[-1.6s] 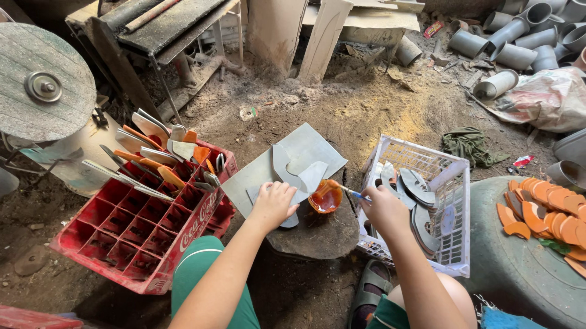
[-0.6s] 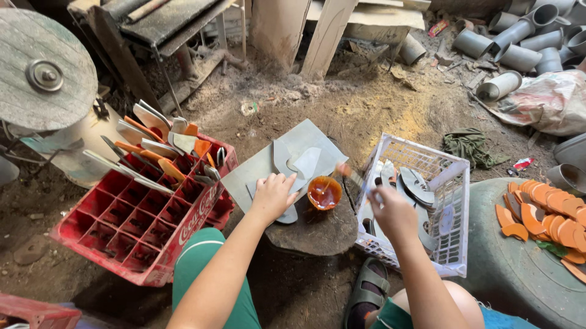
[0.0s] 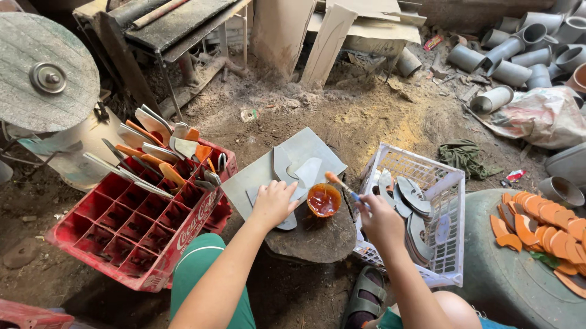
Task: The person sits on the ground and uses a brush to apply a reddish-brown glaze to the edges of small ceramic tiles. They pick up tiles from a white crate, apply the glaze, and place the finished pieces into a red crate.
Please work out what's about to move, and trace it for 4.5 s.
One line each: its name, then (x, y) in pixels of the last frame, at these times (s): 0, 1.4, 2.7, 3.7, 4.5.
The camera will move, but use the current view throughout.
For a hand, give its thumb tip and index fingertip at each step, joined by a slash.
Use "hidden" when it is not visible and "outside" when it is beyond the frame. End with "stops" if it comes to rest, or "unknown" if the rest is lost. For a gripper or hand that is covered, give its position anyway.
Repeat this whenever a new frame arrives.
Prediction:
small blue-handled brush: (347, 188) (330, 197) (334, 188) (329, 193) (381, 185)
curved gray tile: (305, 177) (309, 186) (312, 190) (311, 186) (306, 182)
right hand: (358, 205)/(363, 204) (345, 207)/(345, 203) (341, 204)/(341, 198) (343, 203)/(344, 200) (383, 198)/(372, 194)

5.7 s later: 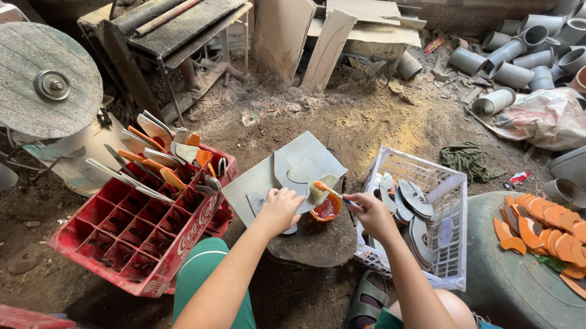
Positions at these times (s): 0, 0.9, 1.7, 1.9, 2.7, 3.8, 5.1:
small blue-handled brush: (336, 194) (341, 191) (336, 186) (332, 191) (351, 179) (334, 178) (323, 178)
curved gray tile: (314, 195) (313, 194) (314, 188) (312, 189) (318, 183) (302, 178) (297, 168)
left hand: (297, 219)/(302, 200) (299, 219)/(303, 200) (301, 215)/(302, 195) (299, 214)/(301, 193) (304, 213)/(305, 192) (291, 179)/(307, 185) (280, 171)/(301, 180)
right hand: (346, 208)/(343, 198) (352, 205)/(349, 195) (347, 202)/(345, 192) (341, 204)/(338, 196) (357, 196)/(355, 187) (340, 192)/(339, 185) (335, 189)/(336, 188)

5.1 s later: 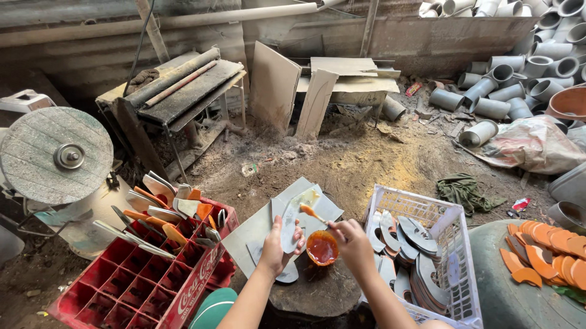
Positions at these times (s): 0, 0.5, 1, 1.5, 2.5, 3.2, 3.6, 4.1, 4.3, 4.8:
small blue-handled brush: (320, 219) (337, 208) (344, 200) (346, 202) (345, 205) (345, 203) (340, 205) (328, 208) (306, 223) (339, 198)
right hand: (332, 229)/(333, 228) (342, 221)/(342, 216) (353, 216)/(350, 208) (355, 216)/(355, 207) (353, 218)/(354, 210) (351, 217)/(352, 209) (344, 220)/(343, 213) (332, 223)/(331, 219) (319, 233)/(317, 229) (345, 216)/(343, 209)

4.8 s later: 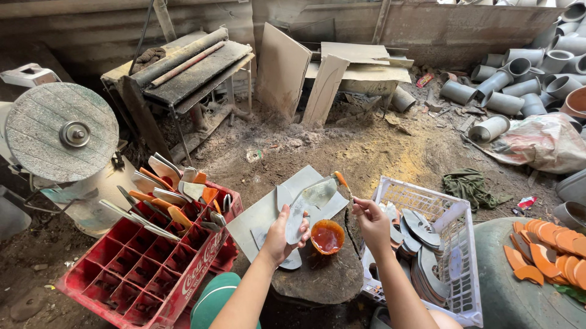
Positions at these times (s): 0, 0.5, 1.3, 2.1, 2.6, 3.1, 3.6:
small blue-handled brush: (349, 190) (332, 207) (335, 202) (321, 209) (342, 211) (374, 200) (365, 213)
curved gray tile: (301, 204) (289, 198) (298, 200) (301, 205) (295, 202) (320, 203) (337, 243)
left hand: (284, 205)/(306, 216) (273, 201)/(294, 209) (282, 204)/(302, 213) (286, 205)/(306, 214) (289, 208)/(304, 206) (301, 214)/(292, 202) (316, 257)/(328, 225)
right hand: (354, 208)/(352, 201) (343, 218)/(341, 212) (337, 218)/(335, 213) (329, 221)/(328, 217) (326, 224)/(320, 225) (349, 218)/(347, 222) (354, 232)/(352, 232)

